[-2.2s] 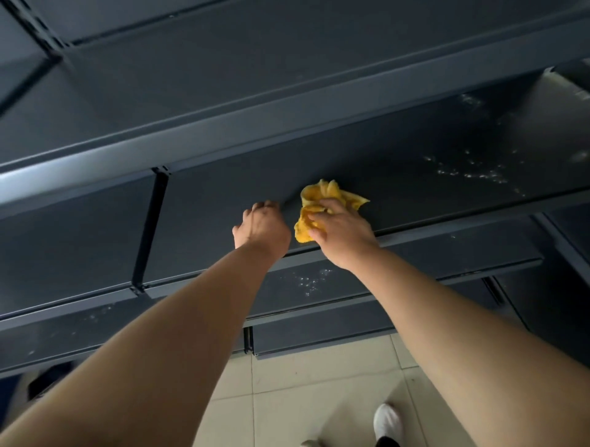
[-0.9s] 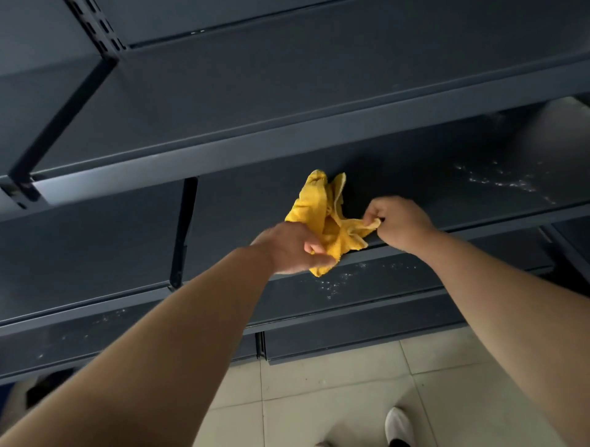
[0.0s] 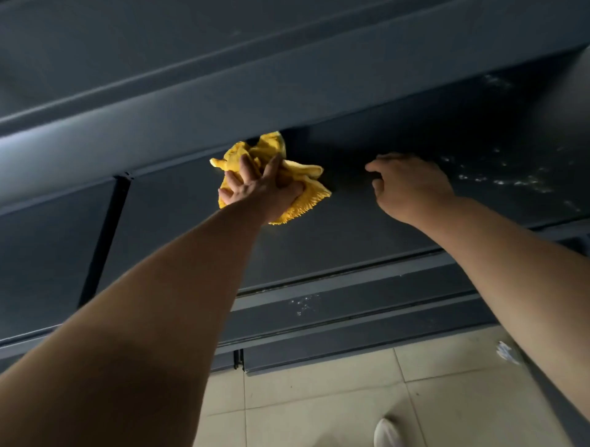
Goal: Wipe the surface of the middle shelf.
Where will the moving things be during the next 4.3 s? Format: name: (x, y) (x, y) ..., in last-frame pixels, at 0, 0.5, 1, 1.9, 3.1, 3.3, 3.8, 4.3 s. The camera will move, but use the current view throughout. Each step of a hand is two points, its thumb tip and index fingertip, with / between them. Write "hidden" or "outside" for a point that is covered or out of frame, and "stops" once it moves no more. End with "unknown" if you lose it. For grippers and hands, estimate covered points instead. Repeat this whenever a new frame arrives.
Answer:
yellow cloth: (269, 177) (362, 147) (410, 201) (497, 121) outside outside (515, 187) (550, 137)
left hand: (302, 184)/(281, 156) (395, 151)/(377, 125) (452, 229)/(434, 180) (559, 131)/(506, 95) outside outside (558, 208)/(528, 166) outside/(569, 111)
right hand: (377, 176)/(367, 160) (477, 167)/(452, 151) (520, 216)/(520, 189) outside outside outside outside outside

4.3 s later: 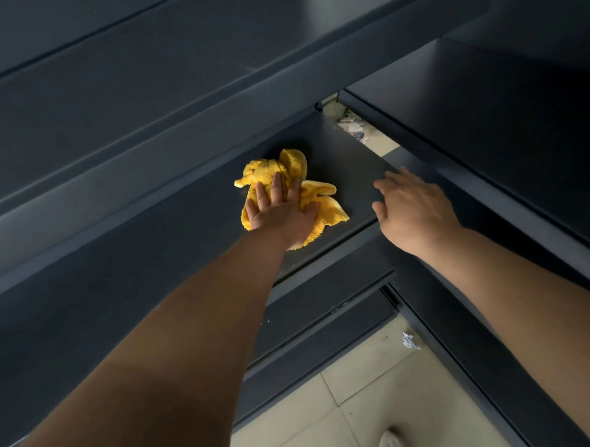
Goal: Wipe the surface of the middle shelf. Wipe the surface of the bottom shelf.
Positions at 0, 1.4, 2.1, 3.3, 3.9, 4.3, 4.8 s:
yellow cloth: (287, 197) (358, 217) (133, 340) (216, 273) (346, 226) (341, 347) (278, 300)
left hand: (314, 200)/(296, 174) (370, 234)/(378, 204) (148, 353)/(147, 314) (243, 281)/(231, 249) (345, 263)/(357, 237) (313, 353)/(331, 326) (281, 317)/(281, 295)
right hand: (377, 201)/(379, 182) (425, 231)/(416, 211) (198, 330)/(213, 295) (327, 284)/(334, 254) (426, 288)/(426, 265) (385, 324)/(385, 301) (314, 315)/(312, 299)

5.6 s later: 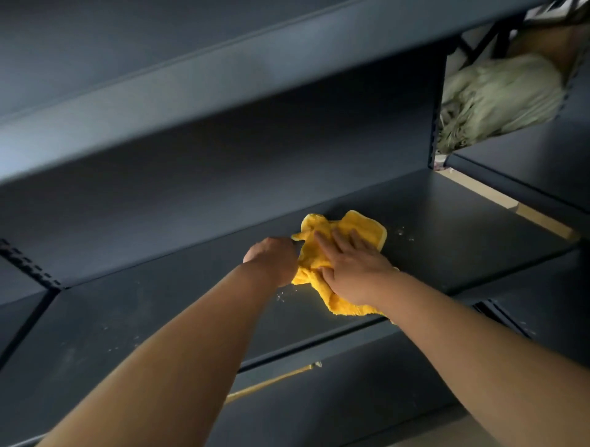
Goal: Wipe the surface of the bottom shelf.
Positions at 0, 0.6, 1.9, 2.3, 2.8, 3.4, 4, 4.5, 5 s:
yellow cloth: (341, 260) (423, 259) (480, 233) (413, 257) (384, 242) (389, 265) (275, 263) (288, 252) (190, 288)
left hand: (282, 255)/(289, 251) (309, 255)/(304, 248) (342, 243)/(317, 225) (341, 246)/(320, 225) (338, 246)/(322, 222) (421, 269)/(384, 238) (290, 258)/(270, 235) (308, 244)/(297, 229) (214, 277)/(204, 269)
right hand: (318, 263)/(317, 229) (412, 254)/(401, 227) (452, 218)/(459, 196) (380, 252)/(382, 224) (359, 228)/(363, 210) (423, 240)/(410, 218) (359, 271)/(352, 248) (360, 273)/(350, 248) (328, 286)/(313, 260)

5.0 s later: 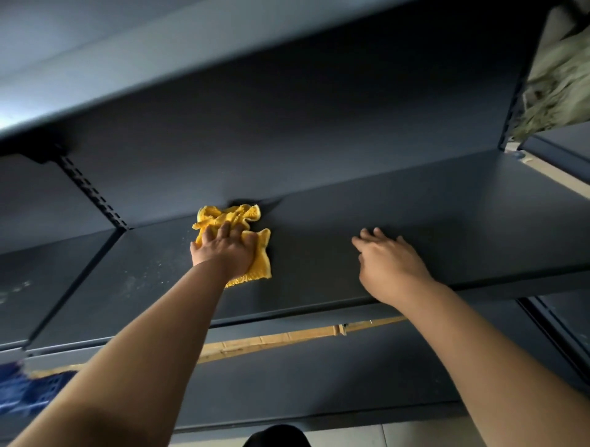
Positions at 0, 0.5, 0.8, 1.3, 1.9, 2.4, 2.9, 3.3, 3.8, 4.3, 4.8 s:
yellow cloth: (232, 241) (286, 260) (221, 271) (133, 271) (97, 298) (201, 249) (155, 245) (104, 281) (91, 311) (29, 315) (25, 308)
left hand: (254, 234)/(246, 227) (309, 257)/(299, 234) (239, 268)/(235, 246) (148, 264)/(144, 252) (116, 286)/(108, 282) (213, 240)/(212, 229) (168, 237)/(165, 231) (117, 269)/(109, 269) (100, 304)/(99, 292) (27, 312)/(43, 298) (26, 307)/(47, 285)
right hand: (363, 255)/(352, 230) (345, 255)/(333, 231) (269, 262)/(261, 244) (197, 276)/(205, 259) (196, 276)/(207, 257) (240, 253)/(233, 235) (185, 267)/(193, 252) (192, 270)/(198, 253) (166, 298)/(166, 292) (55, 307)/(70, 297) outside/(12, 279)

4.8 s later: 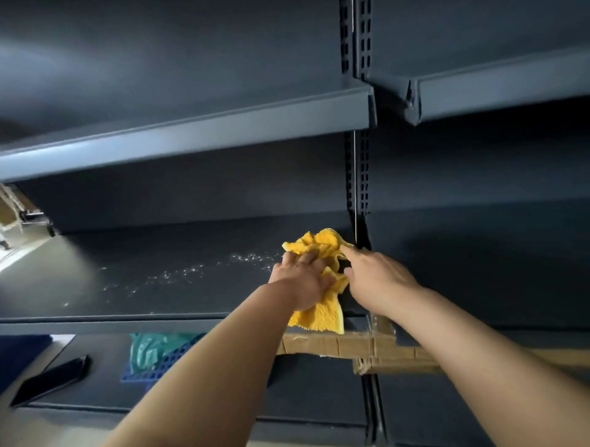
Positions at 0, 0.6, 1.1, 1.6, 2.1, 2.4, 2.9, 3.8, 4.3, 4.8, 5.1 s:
yellow cloth: (317, 277) (311, 278) (307, 246) (301, 277) (259, 253) (325, 240) (272, 283) (267, 259) (175, 260) (175, 289) (178, 293)
left hand: (333, 274)/(331, 256) (250, 275)/(250, 270) (227, 273)/(229, 279) (223, 266)/(229, 267) (211, 273)/(210, 253) (231, 273)/(239, 245) (227, 261)/(229, 230) (282, 248)/(278, 235) (189, 249)/(183, 243) (205, 273)/(189, 263) (197, 286)/(188, 272)
right hand: (349, 265)/(340, 242) (272, 284)/(284, 251) (282, 240)/(295, 221) (272, 272)/(281, 247) (234, 247)/(245, 231) (302, 230)/(319, 224) (241, 276)/(252, 251) (316, 259)/(316, 242) (244, 266)/(250, 248) (247, 266)/(251, 250) (247, 268)/(252, 255)

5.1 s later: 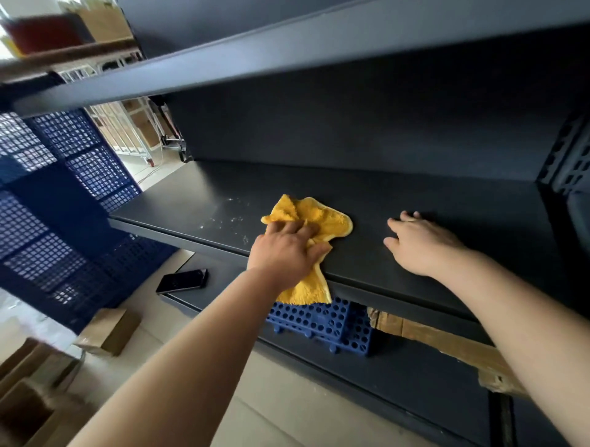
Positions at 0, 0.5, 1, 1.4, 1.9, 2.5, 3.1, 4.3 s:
yellow cloth: (304, 243) (311, 250) (327, 231) (270, 223) (246, 220) (197, 210) (171, 202) (241, 179)
left hand: (328, 242)/(314, 223) (327, 248)/(305, 237) (358, 248)/(355, 224) (293, 230)/(293, 216) (272, 226)/(272, 211) (215, 212)/(217, 206) (189, 206)/(197, 195) (254, 185)/(263, 172)
right hand: (387, 234)/(389, 219) (390, 242)/(394, 224) (404, 240)/(407, 233) (344, 245)/(340, 233) (320, 243)/(314, 227) (239, 225)/(246, 218) (258, 214)/(264, 199) (244, 207)/(266, 180)

